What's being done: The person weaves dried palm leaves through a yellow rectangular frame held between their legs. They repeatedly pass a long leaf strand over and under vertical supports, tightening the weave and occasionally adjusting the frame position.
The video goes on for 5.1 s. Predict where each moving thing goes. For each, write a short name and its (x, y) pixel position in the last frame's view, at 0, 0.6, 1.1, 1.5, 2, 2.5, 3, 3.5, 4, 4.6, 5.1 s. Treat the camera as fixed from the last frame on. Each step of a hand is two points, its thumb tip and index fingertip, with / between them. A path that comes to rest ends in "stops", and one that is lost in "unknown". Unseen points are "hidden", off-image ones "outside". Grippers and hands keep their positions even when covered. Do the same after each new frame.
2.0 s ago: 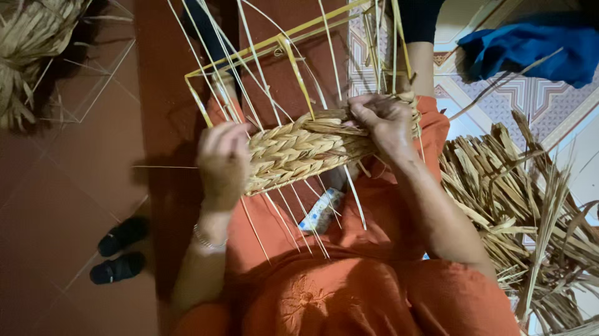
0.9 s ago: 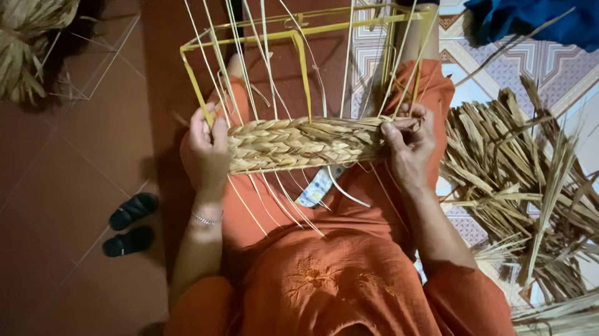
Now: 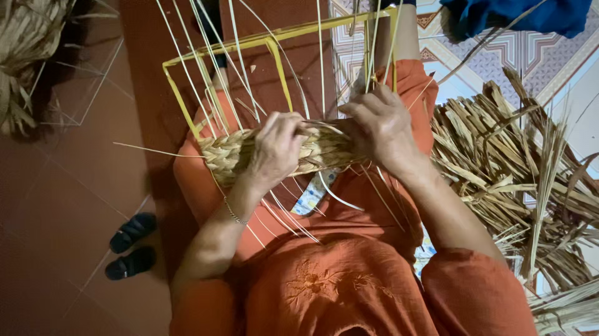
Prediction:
yellow basket frame with woven panel: (285, 117) (289, 117) (289, 114) (295, 116) (295, 114) (294, 111) (300, 114) (305, 108) (309, 106) (294, 117) (295, 119)
dried leaf strand: hidden hidden hidden hidden hidden hidden hidden (445, 122) (392, 193) (393, 126) (404, 134)
left hand: (299, 126)/(302, 124) (297, 137)/(295, 129) (297, 116)/(292, 112) (305, 128)/(307, 118) (309, 132)/(307, 129) (310, 107)/(308, 102) (304, 116)/(305, 105) (302, 116)/(301, 105) (318, 170)/(332, 149) (302, 128)/(298, 114) (309, 143)/(300, 149)
right hand: (348, 126)/(343, 114) (311, 121)/(311, 85) (316, 126)/(313, 115) (334, 126)/(324, 110) (328, 116)/(338, 112) (359, 139)/(372, 137) (478, 143)/(482, 144) (457, 146)/(458, 144) (406, 191)/(400, 187) (393, 126)/(395, 124) (330, 138)/(345, 132)

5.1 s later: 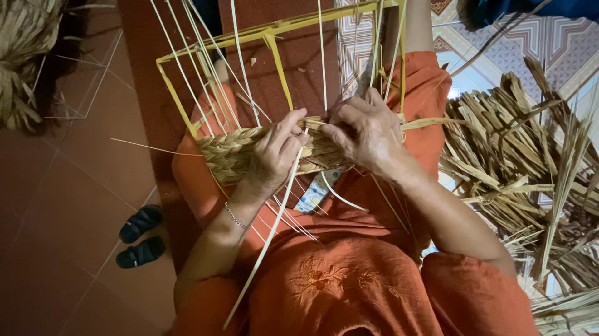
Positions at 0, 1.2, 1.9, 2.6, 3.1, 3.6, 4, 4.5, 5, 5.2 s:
yellow basket frame with woven panel: (290, 112) (286, 108) (286, 108) (284, 105) (285, 97) (282, 113) (282, 116) (297, 101) (287, 99) (287, 99)
dried leaf strand: (404, 125) (411, 119) (400, 129) (424, 123) (431, 142) (437, 156) (442, 158) (455, 149) (485, 134) (500, 126)
long dried leaf strand: hidden hidden hidden hidden hidden hidden hidden (540, 151) (470, 169) (460, 167)
left hand: (305, 136)/(296, 143) (316, 129)/(321, 107) (310, 115)/(306, 99) (324, 118)/(319, 117) (315, 105)/(317, 98) (300, 115)/(299, 106) (301, 119)/(300, 111) (319, 118)/(322, 101) (363, 135)/(365, 125) (360, 133)/(363, 128)
right hand: (326, 131)/(342, 124) (348, 123)/(341, 110) (333, 108)/(333, 104) (339, 116)/(352, 104) (379, 115)/(396, 107) (456, 155)/(458, 161) (500, 90)/(509, 88) (498, 77)/(502, 74) (391, 135)/(388, 128) (381, 135)/(380, 123)

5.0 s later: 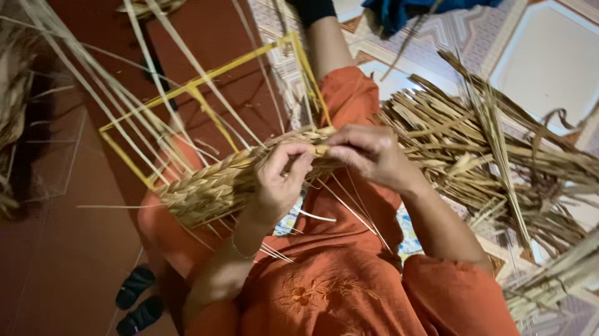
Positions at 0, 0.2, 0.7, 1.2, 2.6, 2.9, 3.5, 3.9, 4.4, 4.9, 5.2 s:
dried leaf strand: (378, 143) (383, 136) (383, 136) (334, 134) hidden hidden hidden hidden hidden hidden hidden
long dried leaf strand: (407, 166) (400, 167) (411, 146) (374, 162) (392, 135) (382, 147) hidden hidden hidden hidden hidden
left hand: (308, 158)/(307, 148) (306, 155)/(308, 150) (260, 148)/(256, 137) (265, 159)/(260, 167) (273, 150)/(283, 144) (298, 145)/(293, 141) (281, 144)/(279, 147) (278, 128)/(254, 98) (293, 149)/(296, 126) (295, 152)/(298, 124) (297, 148)/(300, 118)
right hand: (332, 152)/(329, 145) (324, 153)/(320, 143) (339, 125)/(339, 121) (280, 148)/(286, 139) (319, 132)/(305, 124) (329, 128)/(322, 121) (308, 133)/(331, 124) (344, 134)/(357, 131) (354, 131)/(363, 124) (342, 122)/(341, 112) (359, 139)/(349, 124)

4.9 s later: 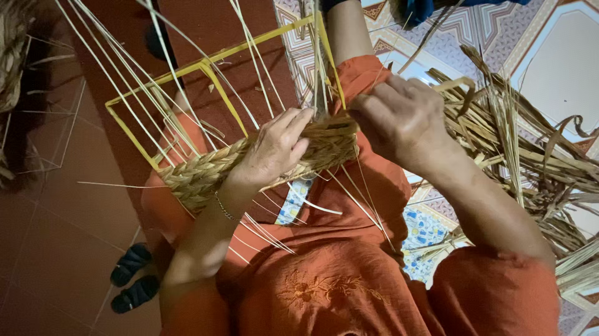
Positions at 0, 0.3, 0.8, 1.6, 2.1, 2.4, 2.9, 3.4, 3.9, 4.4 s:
left hand: (304, 139)/(311, 110) (307, 136)/(313, 104) (309, 136)/(313, 114) (306, 125)/(308, 128) (307, 116)/(306, 117) (308, 135)/(307, 131) (308, 132)/(303, 131) (304, 98)/(295, 83) (314, 110)/(322, 103) (315, 129)/(328, 110)
right hand: (357, 111)/(357, 100) (373, 130)/(364, 113) (338, 120)/(336, 98) (369, 80)/(365, 94) (369, 106)/(368, 100) (326, 128)/(342, 115) (320, 121)/(340, 115) (346, 118)/(351, 118) (346, 156)/(354, 136) (347, 120)/(336, 106)

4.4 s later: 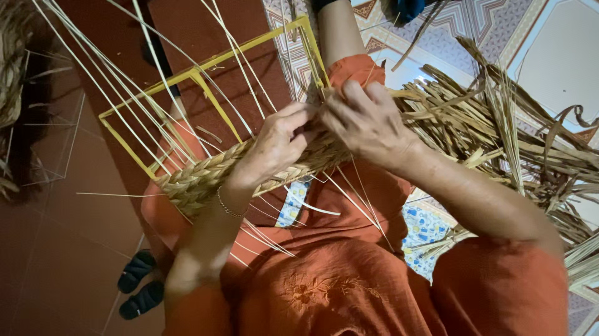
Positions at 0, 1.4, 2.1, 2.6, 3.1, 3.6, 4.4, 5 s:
yellow basket frame with woven panel: (232, 131) (241, 141) (254, 133) (238, 128) (238, 133) stops
broad golden dried leaf strand: hidden hidden (486, 114) (435, 140) (423, 134) (424, 117) (407, 96) (335, 43)
left hand: (308, 131)/(319, 112) (302, 113)/(300, 107) (314, 131)/(314, 121) (311, 135)/(314, 135) (314, 143)/(315, 140) (313, 139)/(311, 140) (311, 111)/(326, 97) (310, 114)/(309, 100)
right hand: (337, 121)/(326, 107) (427, 167)/(429, 155) (428, 79)/(437, 76) (352, 123)/(352, 116) (329, 128)/(342, 119) (329, 123)/(336, 114) (358, 141)/(360, 131) (357, 72)/(357, 62)

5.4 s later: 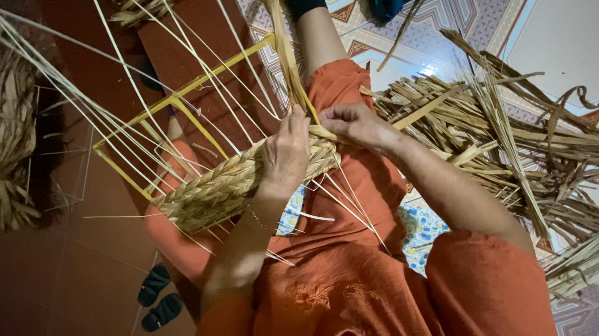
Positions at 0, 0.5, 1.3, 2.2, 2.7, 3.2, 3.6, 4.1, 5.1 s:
yellow basket frame with woven panel: (225, 149) (227, 152) (221, 145) (238, 143) (239, 143) (235, 137) (227, 150) stops
broad golden dried leaf strand: (288, 58) (287, 66) (330, 97) (378, 78) stops
small bundle of thin pale reeds: (508, 149) (508, 149) (508, 149) (508, 149) (513, 139) (595, 111) (431, 114) (387, 135) (450, 125)
left hand: (305, 118)/(298, 104) (326, 119)/(304, 141) (245, 180)/(250, 175) (253, 179)/(258, 172) (249, 169)/(253, 161) (284, 160)/(288, 151) (329, 116)/(335, 105) (276, 52)/(279, 47) (189, 52)/(188, 50)
right hand: (326, 123)/(319, 125) (322, 121)/(320, 102) (337, 93)/(337, 102) (441, 24)/(428, 28) (511, 146)/(518, 143) (580, 122)/(565, 128) (446, 128)/(441, 128) (420, 139)/(420, 133) (460, 133)/(458, 129)

